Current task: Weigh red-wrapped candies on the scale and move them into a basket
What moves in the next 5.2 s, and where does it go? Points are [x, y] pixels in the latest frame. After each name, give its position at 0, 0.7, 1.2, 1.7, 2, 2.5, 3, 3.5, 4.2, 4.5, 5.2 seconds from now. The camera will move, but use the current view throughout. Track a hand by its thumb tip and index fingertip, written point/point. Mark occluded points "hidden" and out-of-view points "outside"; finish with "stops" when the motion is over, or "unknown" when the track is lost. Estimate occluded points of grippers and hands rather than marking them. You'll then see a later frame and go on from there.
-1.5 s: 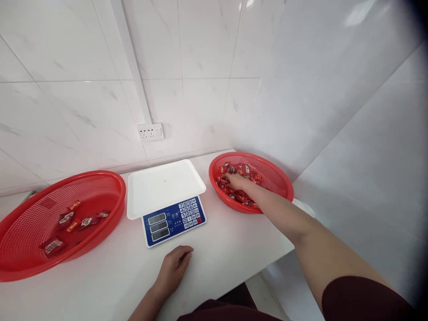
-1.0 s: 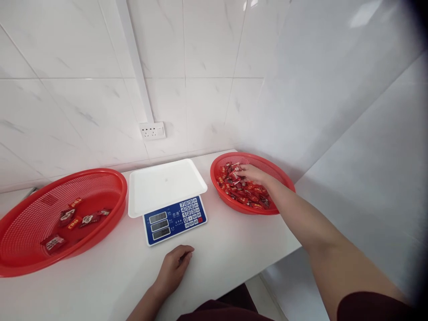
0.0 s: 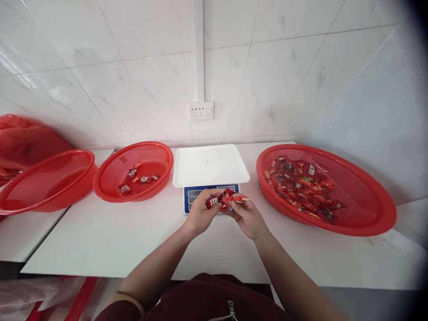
long red candy with white label: [213, 202] [192, 171] stops
small square red candy: [241, 199] [245, 197] [225, 188] [211, 162] stops
red candy with white marking: hidden hidden [223, 218] [228, 203] [219, 194] [201, 165] stops
red and black candy: hidden [231, 207] [225, 221] [233, 210] [231, 203] [233, 200] [229, 162] stops
left hand: [221, 204]/[223, 194] [226, 193]/[226, 181] [225, 185]/[225, 185] [227, 193]/[227, 186] [226, 196]/[224, 190] [212, 183]/[212, 177] [218, 245]/[222, 244] [218, 243]/[220, 242] stops
right hand: [232, 200]/[230, 201] [238, 200]/[233, 196] [225, 209]/[226, 213] [235, 203]/[233, 204] [233, 202]/[231, 197] [237, 202]/[240, 186] [238, 178]/[244, 154] [288, 197]/[281, 178] [293, 182]/[288, 179] [304, 188]/[298, 184] [292, 170]/[291, 163]

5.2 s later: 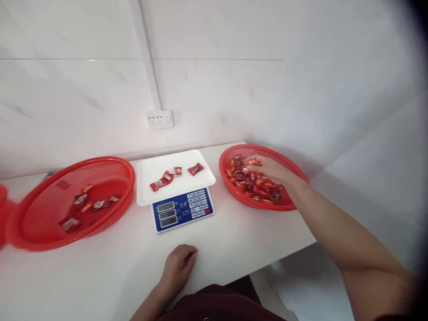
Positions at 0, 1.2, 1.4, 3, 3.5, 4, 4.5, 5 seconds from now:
small red and gold candy: [253, 162] [173, 188] stops
red and black candy: hidden hidden hidden hidden hidden [227, 163] [183, 181] [183, 181]
red and black candy: hidden hidden hidden hidden hidden hidden [210, 187] [205, 240]
left hand: [195, 253]/[198, 253] [192, 256]/[197, 254] [193, 255]/[198, 254] [196, 250]/[197, 250] [194, 250]/[196, 250] [192, 252]/[198, 252] [192, 254]/[197, 253] [204, 239]/[205, 236]
right hand: [246, 168]/[244, 162] [195, 170]/[191, 163] [192, 178]/[192, 175] [255, 171]/[257, 172] [241, 172]/[244, 170] [223, 163]/[225, 165] [197, 176]/[196, 174] [203, 227]/[197, 225]

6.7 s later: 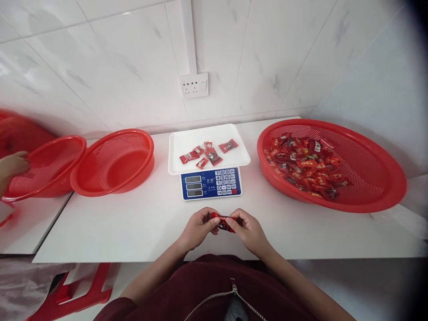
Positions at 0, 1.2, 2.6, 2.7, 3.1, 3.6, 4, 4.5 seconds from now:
orange-red candy: hidden hidden [291, 173] [296, 166] [263, 148] [224, 136] [218, 150] [218, 150]
right hand: [227, 218]/[231, 225] [296, 174]/[289, 173] [295, 177]/[284, 173] [297, 169]/[288, 167] [263, 146]/[259, 142] [222, 143]/[222, 143] [207, 143]/[205, 137] [208, 197]/[201, 192]

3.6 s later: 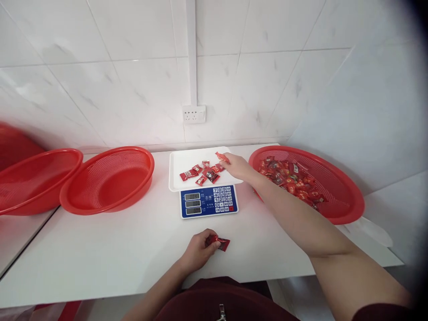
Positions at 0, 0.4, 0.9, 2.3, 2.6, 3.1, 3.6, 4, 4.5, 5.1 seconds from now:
long red candy with white label: [187, 175] [187, 175] [187, 175] [187, 175] [187, 175] [188, 174] [184, 167] [181, 162] [178, 155] [136, 185]
red and black candy: [220, 243] [220, 242] [220, 242] [219, 239] [220, 238] [219, 233] stops
orange-red candy: [221, 157] [216, 169] stops
left hand: [219, 242]/[218, 240] [219, 242]/[218, 240] [219, 242]/[219, 240] [216, 234]/[214, 236] [217, 232]/[219, 231] [189, 177]/[189, 173] [180, 176]/[184, 165] [206, 179]/[205, 176] [176, 157]/[176, 152] [179, 173]/[184, 167]
right hand: [221, 162]/[220, 162] [208, 162]/[206, 157] [210, 213]/[202, 208] [213, 247]/[205, 237] [214, 248]/[206, 241] [216, 241]/[207, 229] stops

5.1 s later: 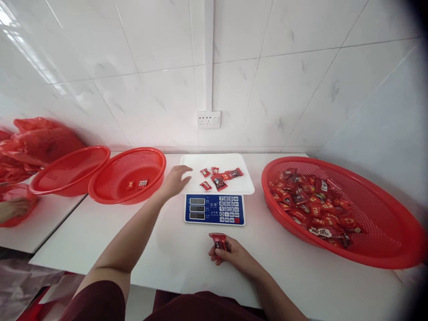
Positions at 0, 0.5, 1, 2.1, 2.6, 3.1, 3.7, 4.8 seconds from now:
red candy with white marking: [205, 172] [205, 173] [204, 170] [199, 177] [176, 165] hidden hidden hidden
small red and gold candy: [206, 185] hidden hidden [198, 187] [174, 168] hidden hidden hidden
red and black candy: [219, 182] [219, 182] [219, 182] [219, 182] [219, 182] [219, 182] [214, 175] [158, 162]
left hand: [186, 176]/[191, 170] [200, 179]/[207, 173] [201, 175]/[205, 173] [204, 179]/[200, 176] [177, 170]/[177, 166] [170, 173]/[165, 171] [217, 180]/[220, 166] [164, 163]/[161, 161]

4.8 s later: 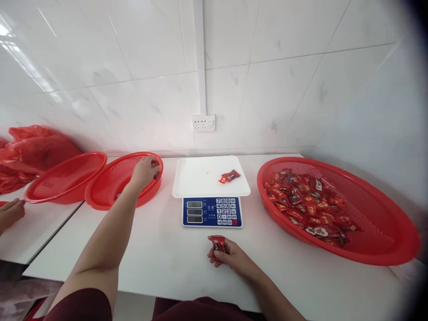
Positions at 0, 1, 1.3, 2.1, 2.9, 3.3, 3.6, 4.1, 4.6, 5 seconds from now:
red and black candy: [231, 176] [225, 168] [196, 174] hidden hidden hidden hidden hidden hidden hidden
red and black candy: [218, 244] [219, 246] [218, 245] [283, 210] hidden hidden hidden hidden hidden hidden
orange-red candy: [223, 179] [218, 180] [193, 187] hidden hidden hidden hidden hidden hidden hidden
orange-red candy with pale print: hidden hidden hidden hidden hidden [314, 197] [310, 182] [311, 195] [307, 181] [292, 185]
left hand: [161, 167]/[158, 166] [224, 170]/[226, 172] [192, 177]/[201, 179] [199, 229]/[200, 223] [215, 241]/[216, 240] stops
right hand: [214, 251]/[208, 239] [215, 254]/[208, 241] [214, 253]/[208, 240] [273, 214]/[266, 203] [269, 196]/[273, 185] [307, 207]/[310, 204] [299, 188]/[305, 190] [303, 200]/[305, 198] [296, 189]/[298, 186] [287, 193]/[288, 189]

